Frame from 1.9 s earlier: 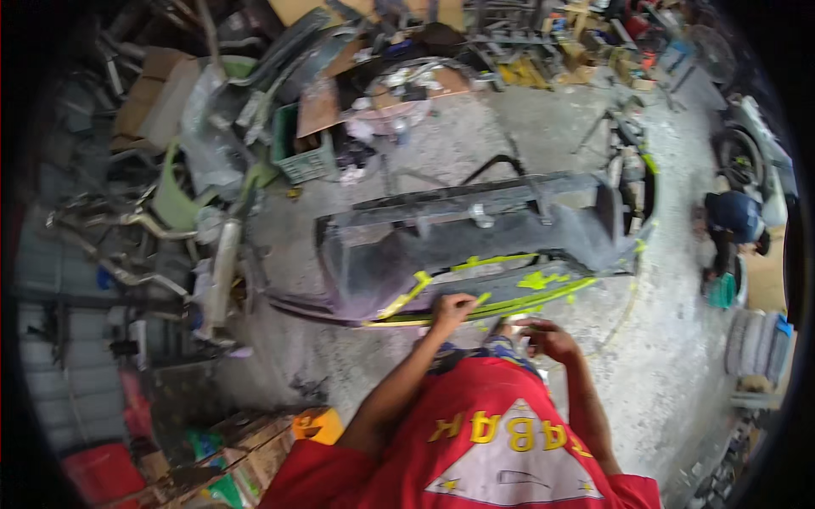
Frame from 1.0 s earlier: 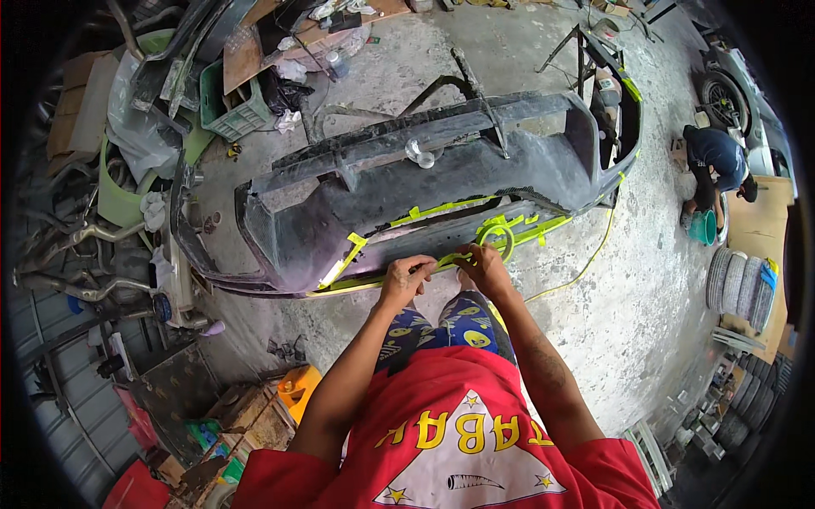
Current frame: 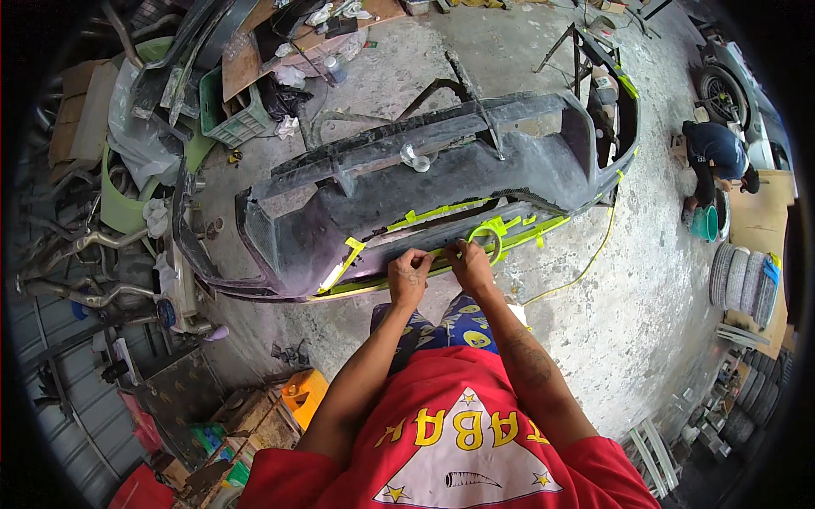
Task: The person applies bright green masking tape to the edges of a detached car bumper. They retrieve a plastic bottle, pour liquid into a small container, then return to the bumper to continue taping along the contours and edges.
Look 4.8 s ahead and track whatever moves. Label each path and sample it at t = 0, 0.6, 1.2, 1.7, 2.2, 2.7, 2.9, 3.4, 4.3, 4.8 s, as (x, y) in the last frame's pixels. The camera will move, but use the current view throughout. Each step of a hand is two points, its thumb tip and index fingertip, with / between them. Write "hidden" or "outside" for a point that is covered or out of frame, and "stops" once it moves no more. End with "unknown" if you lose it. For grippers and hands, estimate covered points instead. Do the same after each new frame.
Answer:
green masking tape roll: (484, 244) (482, 245) (482, 247) (492, 248) (491, 248) (492, 248) (485, 248) (489, 248) (494, 257) (528, 308)
left hand: (433, 256)/(427, 257) (431, 252)/(425, 255) (432, 251)/(424, 254) (431, 250)/(423, 253) (431, 252)/(423, 254) (434, 251)/(426, 254) (427, 251)/(419, 254) (429, 252)/(418, 255) (412, 282)/(399, 294) (440, 257)/(434, 256)
right hand: (448, 252)/(452, 250) (448, 248)/(453, 249) (449, 246)/(455, 249) (449, 248)/(465, 252) (443, 248)/(463, 254) (445, 247)/(464, 254) (441, 248)/(459, 254) (444, 247)/(461, 253) (456, 269)/(471, 274) (495, 306)/(499, 311)

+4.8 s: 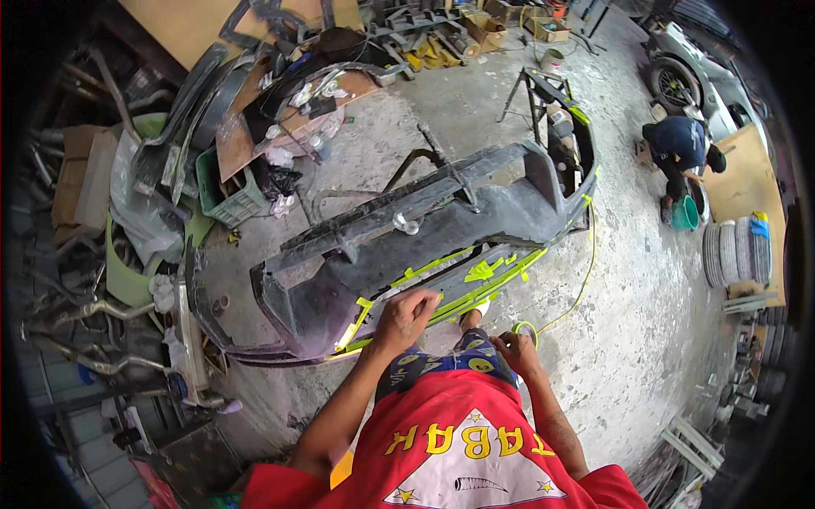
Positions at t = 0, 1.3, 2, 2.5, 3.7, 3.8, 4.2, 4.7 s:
green masking tape roll: (523, 336) (514, 323) (446, 336) (444, 333) (454, 329) (454, 329) (459, 326) (444, 331)
left hand: (437, 302)/(431, 302) (409, 241)/(403, 247) (421, 263)/(416, 265) stops
right hand: (494, 339)/(498, 344) (481, 353)/(477, 322) (402, 347)/(430, 307) (401, 339)/(430, 302) (417, 331)/(443, 296) (419, 332)/(443, 297) (425, 328)/(446, 294) (411, 338)/(426, 301)

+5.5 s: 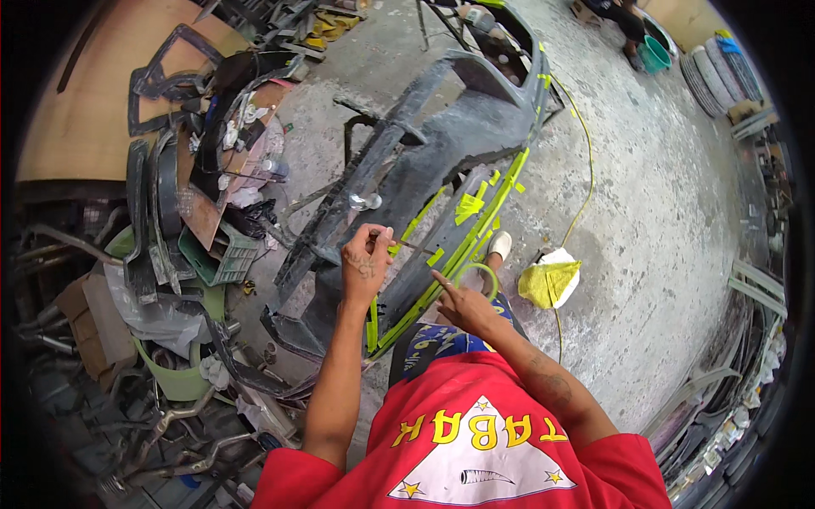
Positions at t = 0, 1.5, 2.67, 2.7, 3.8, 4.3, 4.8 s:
green masking tape roll: (476, 282) (408, 174) (596, 340) (586, 340) (560, 449) (646, 422) (693, 389)
thin dark metal blade: (410, 246) (377, 383) (434, 333) (428, 336) hidden hidden hidden
small clear plastic cup: (365, 201) (373, 196) (586, 343) (575, 344) (571, 454) (658, 423) (705, 390)
left hand: (388, 231)/(387, 235) (404, 406)/(398, 404) (413, 360)/(420, 350) (414, 363)/(421, 354) (500, 347)/(496, 352) (632, 301)/(633, 296) (682, 295)/(679, 295)
right hand: (441, 311)/(439, 270) (376, 211)/(384, 184) (572, 332)/(584, 323) (564, 337)/(576, 328) (560, 441)/(565, 439) (647, 412)/(650, 415) (697, 380)/(697, 380)

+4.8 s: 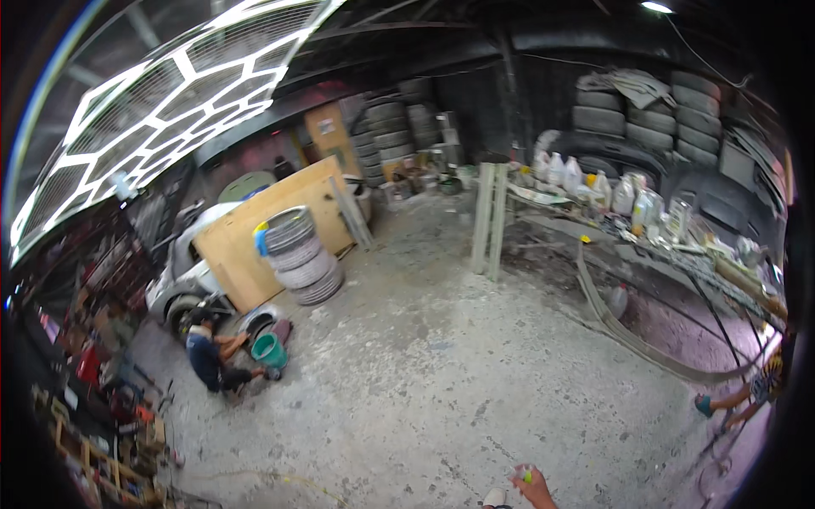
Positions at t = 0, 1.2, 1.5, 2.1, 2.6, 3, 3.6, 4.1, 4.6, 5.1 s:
green masking tape roll: (528, 476) (553, 246) (560, 223) (576, 210) (601, 226) (616, 236) (616, 232) (621, 234) (621, 226) (622, 221)
thin dark metal blade: hidden (542, 234) (555, 215) (571, 197) hidden hidden hidden hidden hidden hidden
small clear plastic cup: (521, 473) (551, 240) (562, 218) (578, 208) (599, 224) (612, 233) (610, 229) (613, 231) (614, 224) (616, 219)
plastic gallon jug with pinkish liquid and rag: (646, 210) (646, 210) (646, 210) (646, 210) (646, 210) (646, 210) (610, 194) (607, 192) (610, 188) (606, 170)
left hand: outside (540, 234)/(541, 232) (550, 215)/(552, 212) (569, 198)/(573, 197) (619, 198)/(619, 197) (617, 201)/(616, 199) (611, 183)/(609, 183) (603, 185)/(603, 187) (608, 184)/(607, 185) (602, 163)/(601, 164)
right hand: (511, 479)/(516, 469) (548, 239)/(549, 238) (562, 215)/(560, 217) (576, 206)/(577, 208) (595, 221)/(599, 224) (607, 230)/(611, 232) (607, 228)/(610, 229) (611, 230)/(614, 231) (612, 224)/(613, 225) (613, 220)/(615, 220)

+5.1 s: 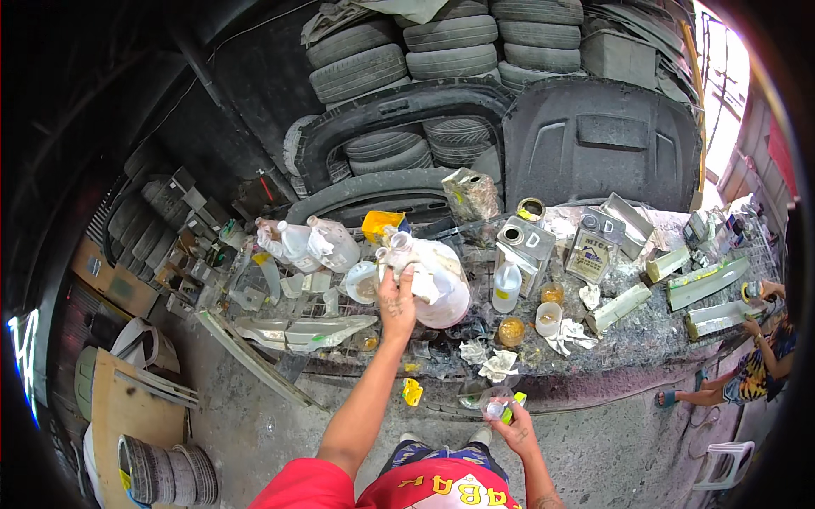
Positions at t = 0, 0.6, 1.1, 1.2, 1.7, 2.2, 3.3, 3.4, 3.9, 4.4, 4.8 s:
green masking tape roll: (513, 407) (434, 420) (343, 490) (340, 495) (328, 497) (331, 496) (333, 501) stops
small clear plastic cup: (495, 407) (411, 431) (330, 505) outside outside stops
plastic gallon jug with pinkish liquid and rag: (430, 280) (301, 449) outside outside outside stops
left hand: (409, 269)/(409, 261) (302, 448)/(300, 441) outside outside outside outside outside outside outside outside outside
right hand: (488, 420)/(492, 404) (412, 445)/(408, 426) outside/(326, 498) outside/(324, 505) outside outside outside stops

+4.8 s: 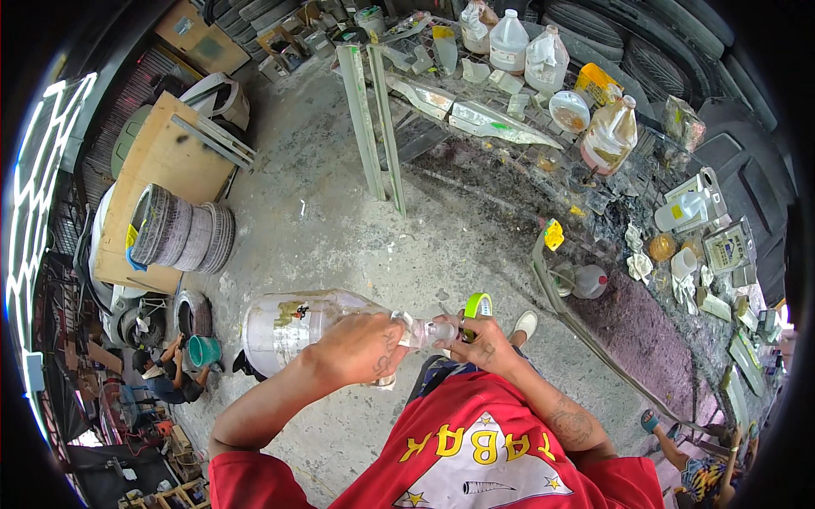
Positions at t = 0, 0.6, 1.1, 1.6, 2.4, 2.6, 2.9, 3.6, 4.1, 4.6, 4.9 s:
green masking tape roll: (478, 312) (481, 307) (489, 299) (496, 291) (486, 301) (485, 303) (482, 302) (477, 299) (480, 298) (473, 305) (472, 311)
thin dark metal blade: (443, 308) (441, 301) (453, 294) (466, 286) (458, 297) (458, 298) (454, 298) (449, 296) (442, 294) (427, 300) (424, 305)
small clear plastic cup: (441, 331) (450, 321) (451, 317) (446, 312) (438, 324) (437, 326) (437, 325) (435, 321) (444, 317) (444, 321) (443, 325)
plastic gallon jug with pinkish liquid and rag: (316, 333) (358, 326) (358, 330) (331, 333) (311, 331) (311, 329) (306, 329) (306, 326) (339, 323) (360, 332) (362, 333)
left hand: (401, 350)/(390, 339) (393, 347)/(382, 332) (393, 348)/(382, 335) (399, 342)/(387, 327) (398, 348)/(391, 335) (401, 347)/(393, 334) (399, 348)/(393, 335) (399, 343)/(390, 328) (388, 346)/(377, 333) (383, 355)/(378, 341) (384, 354)/(378, 339)
right hand: (441, 348)/(438, 326) (445, 341)/(443, 315) (452, 333)/(448, 307) (457, 327)/(451, 304) (445, 341)/(443, 315) (444, 340)/(442, 315) (441, 340)/(438, 315) (437, 335)/(434, 311) (441, 335)/(440, 307) (439, 342)/(436, 310) (436, 345)/(435, 313)

